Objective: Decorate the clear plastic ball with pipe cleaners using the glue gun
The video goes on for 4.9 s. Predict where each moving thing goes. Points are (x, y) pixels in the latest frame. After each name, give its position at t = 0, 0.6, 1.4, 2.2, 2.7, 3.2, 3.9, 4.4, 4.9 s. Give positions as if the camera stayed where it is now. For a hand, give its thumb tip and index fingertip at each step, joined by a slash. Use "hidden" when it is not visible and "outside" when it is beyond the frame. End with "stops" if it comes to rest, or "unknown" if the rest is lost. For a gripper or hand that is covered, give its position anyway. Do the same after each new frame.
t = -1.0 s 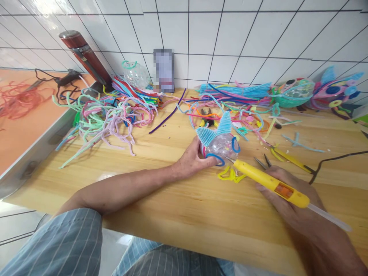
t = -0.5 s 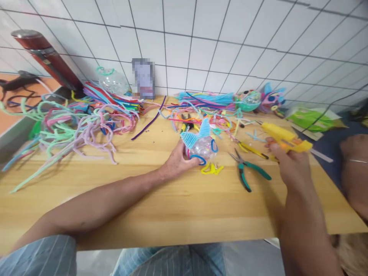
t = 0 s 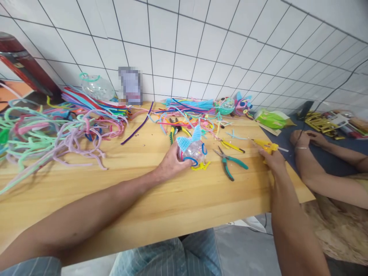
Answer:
left hand: (193, 162)/(189, 145) (195, 156)/(187, 141) (194, 152)/(190, 142) (197, 155)/(193, 149) (199, 157)/(194, 150) (200, 158)/(195, 146) (198, 157)/(193, 145) (199, 157)/(193, 144) (202, 169)/(191, 141)
right hand: (258, 145)/(271, 154) (192, 160)/(205, 138) (194, 159)/(202, 140) (195, 159)/(201, 142) (196, 160)/(200, 142) (197, 160)/(201, 143) (198, 158)/(202, 144) (199, 157)/(202, 144) (200, 154)/(204, 144)

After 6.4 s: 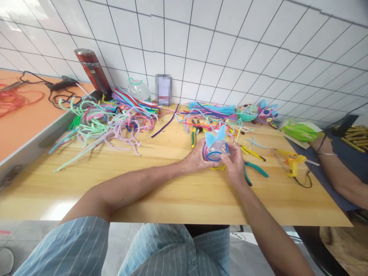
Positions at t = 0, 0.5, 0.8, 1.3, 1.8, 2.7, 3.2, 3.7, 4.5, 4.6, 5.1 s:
left hand: (221, 166)/(214, 142) (222, 168)/(215, 145) (220, 159)/(216, 146) (218, 155)/(216, 147) (217, 155)/(216, 148) (218, 156)/(216, 148) (217, 154)/(214, 144) (214, 146)/(210, 136) (217, 154)/(208, 138) (217, 155)/(208, 138) (215, 152)/(207, 138)
right hand: (221, 154)/(226, 145) (219, 156)/(226, 146) (219, 156)/(225, 147) (219, 155)/(225, 147) (219, 155)/(224, 147) (219, 155)/(223, 148) (219, 155)/(224, 148) (217, 148)/(223, 142) (214, 150)/(220, 145) (215, 150)/(221, 146) (223, 149)/(223, 144)

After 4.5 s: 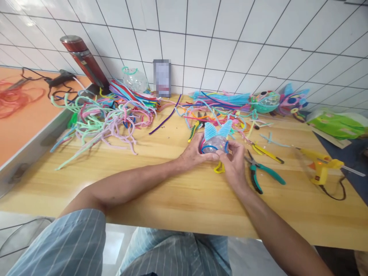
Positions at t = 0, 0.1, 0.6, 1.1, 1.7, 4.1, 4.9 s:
right hand: (217, 150)/(227, 144) (219, 150)/(227, 144) (228, 150)/(229, 143) (224, 153)/(223, 148) (222, 173)/(220, 176) (225, 159)/(227, 156) (213, 177)/(216, 178)

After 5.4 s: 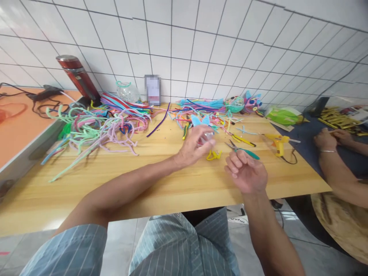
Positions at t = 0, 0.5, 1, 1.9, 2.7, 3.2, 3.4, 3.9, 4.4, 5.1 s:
left hand: (215, 144)/(213, 134) (230, 171)/(220, 170) (225, 147)/(217, 142) (193, 127)/(189, 126) (203, 138)/(197, 131) (206, 141)/(199, 130) (205, 142)/(200, 132) (205, 139)/(202, 131) (204, 138)/(202, 130) (207, 143)/(202, 132)
right hand: (245, 159)/(245, 166) (251, 170)/(246, 175) (257, 159)/(253, 168) (201, 123)/(205, 120) (203, 148)/(209, 130) (209, 142)/(209, 132) (211, 140)/(209, 132) stops

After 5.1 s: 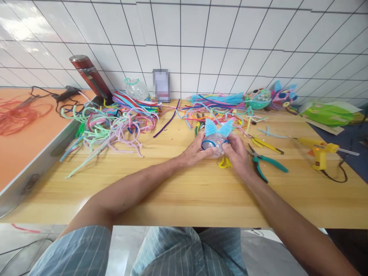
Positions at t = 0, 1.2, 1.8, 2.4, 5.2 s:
right hand: (223, 143)/(222, 135) (227, 141)/(223, 135) (263, 128)/(256, 136) (224, 143)/(219, 133) unknown

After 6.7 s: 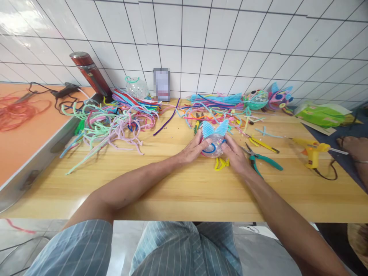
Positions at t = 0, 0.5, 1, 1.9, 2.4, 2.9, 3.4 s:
left hand: (213, 139)/(213, 124) (217, 145)/(213, 129) (217, 147)/(214, 129) (219, 156)/(212, 131) (219, 155)/(213, 130) (220, 156)/(213, 133) (217, 152)/(213, 133)
right hand: (220, 143)/(216, 132) (221, 142)/(216, 131) (216, 148)/(216, 132) (223, 144)/(219, 130) (224, 145)/(224, 137) (222, 146)/(222, 143) (222, 146)/(221, 141)

